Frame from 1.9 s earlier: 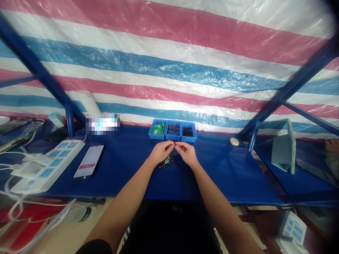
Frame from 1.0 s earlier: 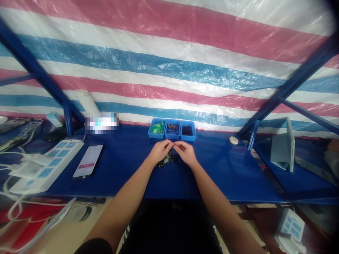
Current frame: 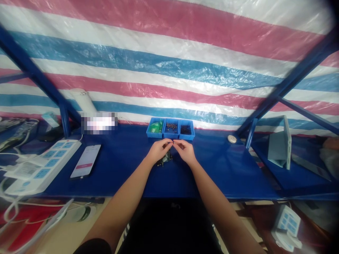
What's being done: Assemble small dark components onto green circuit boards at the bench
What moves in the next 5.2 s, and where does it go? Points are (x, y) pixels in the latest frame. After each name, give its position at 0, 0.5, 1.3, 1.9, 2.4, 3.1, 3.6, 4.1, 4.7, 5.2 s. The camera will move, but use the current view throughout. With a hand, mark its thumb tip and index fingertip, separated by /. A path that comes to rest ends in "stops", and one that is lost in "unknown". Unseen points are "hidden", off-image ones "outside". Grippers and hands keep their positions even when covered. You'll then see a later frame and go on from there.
left hand: (172, 144)/(173, 143) (172, 144)/(173, 145) (172, 145)/(173, 143) (171, 144)/(173, 144) (171, 144)/(172, 145) (171, 143)/(172, 144) (168, 142)/(169, 142) stops
right hand: (175, 145)/(173, 142) (175, 145)/(174, 141) (175, 145)/(174, 142) (175, 145)/(174, 142) (175, 145)/(174, 142) (175, 145)/(174, 142) (174, 142)/(175, 132) (172, 150)/(169, 146) stops

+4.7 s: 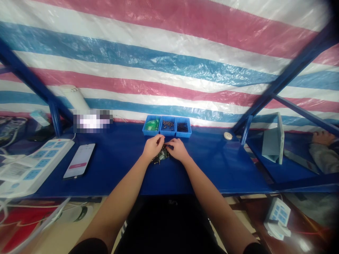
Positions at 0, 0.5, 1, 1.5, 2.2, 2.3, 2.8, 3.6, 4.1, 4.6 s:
small dark component: hidden hidden (171, 147) (170, 142) stops
left hand: (164, 138)/(165, 139) (164, 139)/(165, 139) (165, 139)/(166, 140) (169, 144)/(170, 143) stops
right hand: (167, 148)/(165, 145) (170, 148)/(166, 145) (173, 148)/(171, 147) (172, 142)/(171, 141) stops

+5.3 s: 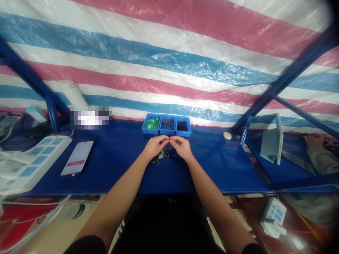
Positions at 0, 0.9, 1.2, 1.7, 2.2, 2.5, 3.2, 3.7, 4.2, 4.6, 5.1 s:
small dark component: hidden hidden hidden hidden hidden hidden hidden hidden (167, 145) (168, 138) (169, 138)
right hand: (171, 141)/(170, 138) (170, 141)/(169, 138) (170, 141)/(169, 138) (171, 141)/(170, 138) (171, 140)/(170, 137) (170, 141)/(169, 138) (171, 141)/(170, 139) (170, 140)/(169, 133) (168, 147)/(167, 146) (171, 140)/(168, 139) (172, 140)/(170, 137)

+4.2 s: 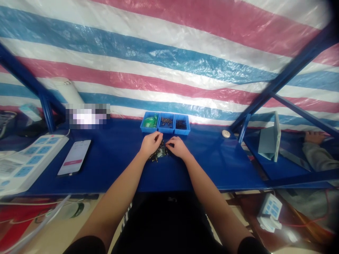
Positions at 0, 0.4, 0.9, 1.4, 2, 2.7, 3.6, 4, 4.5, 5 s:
small dark component: (166, 144) (167, 137) stops
right hand: (167, 145)/(165, 145) (170, 139)/(167, 138) (171, 138)/(169, 136) stops

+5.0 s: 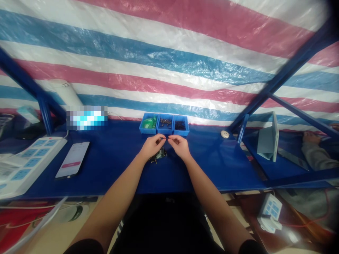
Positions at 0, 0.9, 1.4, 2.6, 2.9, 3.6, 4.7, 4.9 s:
small dark component: hidden hidden hidden hidden hidden (167, 146) (167, 140) (167, 139)
right hand: (170, 140)/(169, 138) (169, 140)/(169, 138) (170, 139)/(169, 138) (179, 129)/(179, 128) (175, 136)/(173, 135) (169, 149)/(166, 148) (169, 141)/(170, 140) (170, 140)/(169, 138)

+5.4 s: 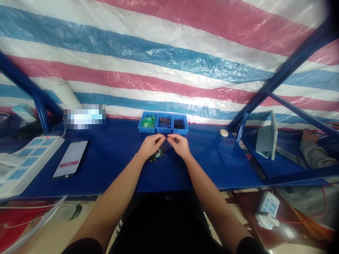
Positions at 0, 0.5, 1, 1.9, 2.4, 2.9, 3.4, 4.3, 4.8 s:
right hand: (169, 139)/(168, 136) (169, 140)/(168, 137) (168, 140)/(167, 137) (168, 140)/(168, 137) (168, 140)/(168, 137) (168, 140)/(168, 137) (169, 140)/(168, 136) (169, 140)/(168, 137) (180, 129)/(181, 123)

